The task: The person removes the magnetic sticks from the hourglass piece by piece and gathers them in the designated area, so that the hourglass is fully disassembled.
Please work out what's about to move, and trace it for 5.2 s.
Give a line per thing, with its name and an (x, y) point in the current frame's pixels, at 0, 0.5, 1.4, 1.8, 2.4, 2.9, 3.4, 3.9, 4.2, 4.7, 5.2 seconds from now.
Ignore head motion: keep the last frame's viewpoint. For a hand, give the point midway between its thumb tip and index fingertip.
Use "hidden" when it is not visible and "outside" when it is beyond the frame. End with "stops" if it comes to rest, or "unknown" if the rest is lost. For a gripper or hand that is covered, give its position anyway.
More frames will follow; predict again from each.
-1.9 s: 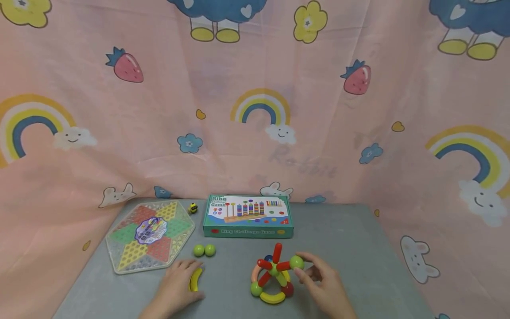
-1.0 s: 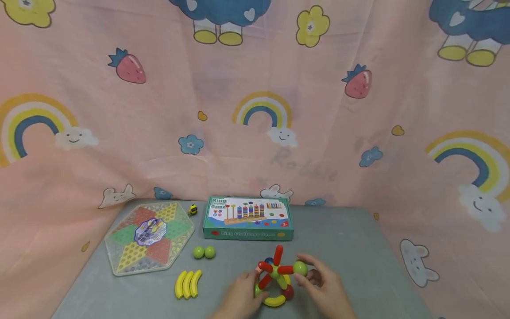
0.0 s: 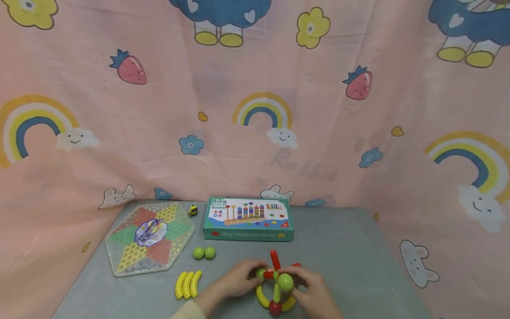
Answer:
green magnetic ball: (285, 283) (276, 281) (263, 268) (252, 258) (221, 251) stops
red magnetic stick: (295, 267) (295, 267) (292, 270) (292, 270) (292, 270) (292, 270) (293, 269) (294, 269) (304, 267) (326, 268) (326, 277)
red magnetic stick: (277, 276) (275, 276) (272, 276) (272, 276) (272, 276) (272, 276) (272, 276) (272, 276) (272, 275) (261, 270) (260, 269)
green magnetic ball: hidden hidden (281, 277) (281, 277) (281, 277) (281, 277) (281, 277) (281, 277) (281, 277) (269, 279) (268, 279)
light green magnetic stick: (277, 293) (277, 293) (278, 293) (278, 293) (278, 293) (278, 293) (278, 293) (278, 293) (277, 293) (260, 289) (259, 289)
yellow curved magnetic stick: (288, 304) (287, 306) (290, 302) (290, 302) (290, 302) (290, 302) (290, 302) (290, 302) (291, 301) (271, 311) (269, 311)
left hand: (273, 272) (286, 274) (273, 265) (261, 255) (231, 249) (235, 249) (275, 286) (276, 287) (278, 288) (262, 286) (263, 286)
right hand: (286, 275) (283, 275) (301, 261) (291, 273) (291, 275) (291, 272) (292, 267) (291, 268) (303, 264) (331, 271) (331, 281)

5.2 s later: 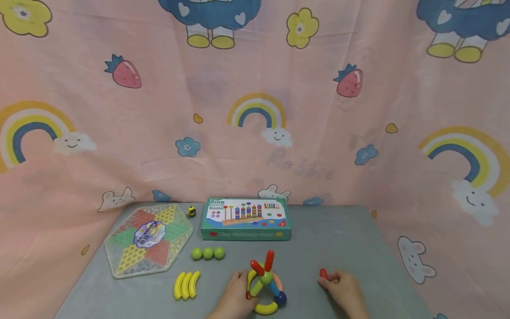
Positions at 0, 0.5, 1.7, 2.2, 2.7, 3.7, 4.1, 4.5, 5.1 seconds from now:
red magnetic stick: (269, 260) (271, 260) (274, 261) (276, 261) (291, 262) (330, 274) (328, 276) stops
red magnetic stick: (257, 268) (258, 266) (260, 264) (261, 265) (261, 264) (264, 261) (263, 260) (264, 261) (270, 261)
light green magnetic stick: (257, 288) (256, 286) (257, 284) (257, 284) (255, 283) (254, 276) (254, 275) hidden hidden
blue magnetic stick: (274, 288) (273, 289) (273, 291) (273, 292) (271, 294) (262, 293) (262, 291) (260, 294) (257, 288)
yellow curved magnetic stick: (266, 309) (264, 309) (261, 308) (261, 309) (256, 309) (247, 297) (245, 290) (246, 286) (248, 280)
right hand: (329, 279) (329, 278) (280, 257) (279, 258) (297, 256) (336, 272) (334, 271) (342, 265) (299, 249)

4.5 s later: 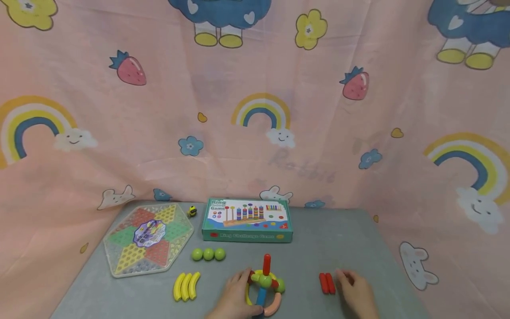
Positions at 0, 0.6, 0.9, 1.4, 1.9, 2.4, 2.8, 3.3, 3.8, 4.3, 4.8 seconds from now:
red magnetic stick: (266, 264) (273, 264) (273, 265) (275, 263) (294, 266) (323, 267) (342, 275) (336, 282) stops
blue magnetic stick: (261, 297) (258, 291) (257, 291) (257, 292) (251, 288) (251, 284) (256, 279) (256, 280) (257, 280) hidden hidden
red magnetic stick: (275, 284) (275, 287) (276, 288) (275, 290) (268, 299) stops
yellow curved magnetic stick: (248, 289) (249, 282) (249, 283) (248, 284) (252, 278) (256, 275) (263, 272) (265, 273) (266, 274) hidden hidden
left hand: (265, 285) (265, 284) (265, 288) (265, 289) (258, 283) (254, 285) (255, 279) (258, 283) (259, 281) (282, 278) (282, 283)
right hand: (344, 269) (302, 252) (282, 256) (277, 258) (299, 258) (328, 263) (345, 270) (342, 277) (334, 269) (289, 283) (282, 282)

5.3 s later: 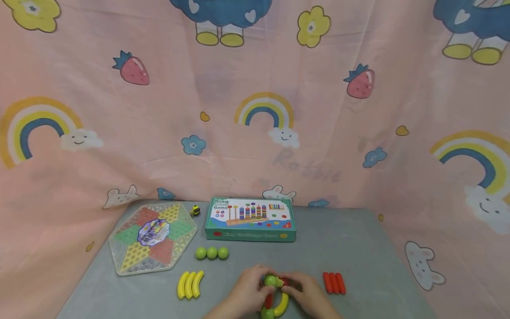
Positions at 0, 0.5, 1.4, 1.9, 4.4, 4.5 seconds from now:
green magnetic ball: (270, 282) (265, 275) (237, 249) (234, 252) stops
light green magnetic stick: (279, 283) (278, 282) (278, 282) (277, 282) (348, 283) (347, 283)
yellow curved magnetic stick: hidden (270, 274) (270, 274) (270, 274) hidden (281, 284)
left hand: (284, 282) (277, 274) (248, 246) (245, 249) unknown
right hand: (285, 281) (286, 282) (286, 282) (286, 282) (352, 280) (352, 280)

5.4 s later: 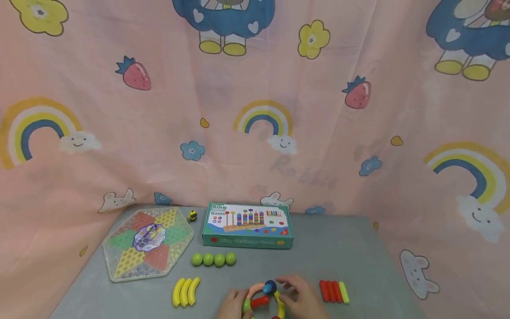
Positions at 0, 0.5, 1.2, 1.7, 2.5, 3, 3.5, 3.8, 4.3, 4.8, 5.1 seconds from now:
blue magnetic stick: (268, 289) (267, 290) (275, 285) (329, 277) (350, 291) stops
red magnetic stick: (260, 301) (260, 302) (260, 303) (260, 298) (262, 296) (264, 295) (268, 295) (270, 295) (271, 294) (314, 274) (357, 281)
yellow curved magnetic stick: (280, 304) (281, 307) (281, 311) (282, 309) (280, 317) outside hidden hidden hidden (256, 318) (254, 312)
right hand: (285, 285) (274, 290) (279, 285) (334, 276) (359, 290) (364, 276) (318, 277) (285, 286) (273, 295) (319, 274) (361, 283)

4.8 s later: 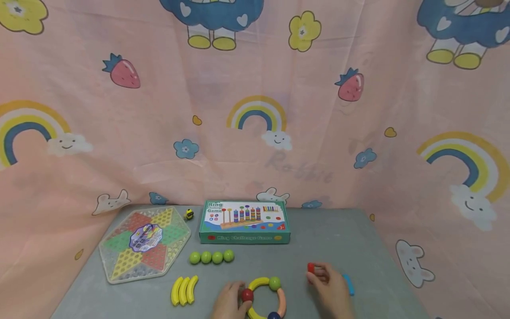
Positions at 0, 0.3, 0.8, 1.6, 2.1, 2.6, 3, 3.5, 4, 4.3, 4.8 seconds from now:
red magnetic stick: (312, 268) (354, 273) (353, 282) stops
yellow curved magnetic stick: (255, 314) (253, 307) (253, 303) (252, 308) (246, 305) (239, 302) (215, 285) (199, 289) stops
left hand: (258, 293) (259, 286) (268, 301) (266, 305) unknown
right hand: (316, 267) (358, 274) (362, 281) (291, 283) stops

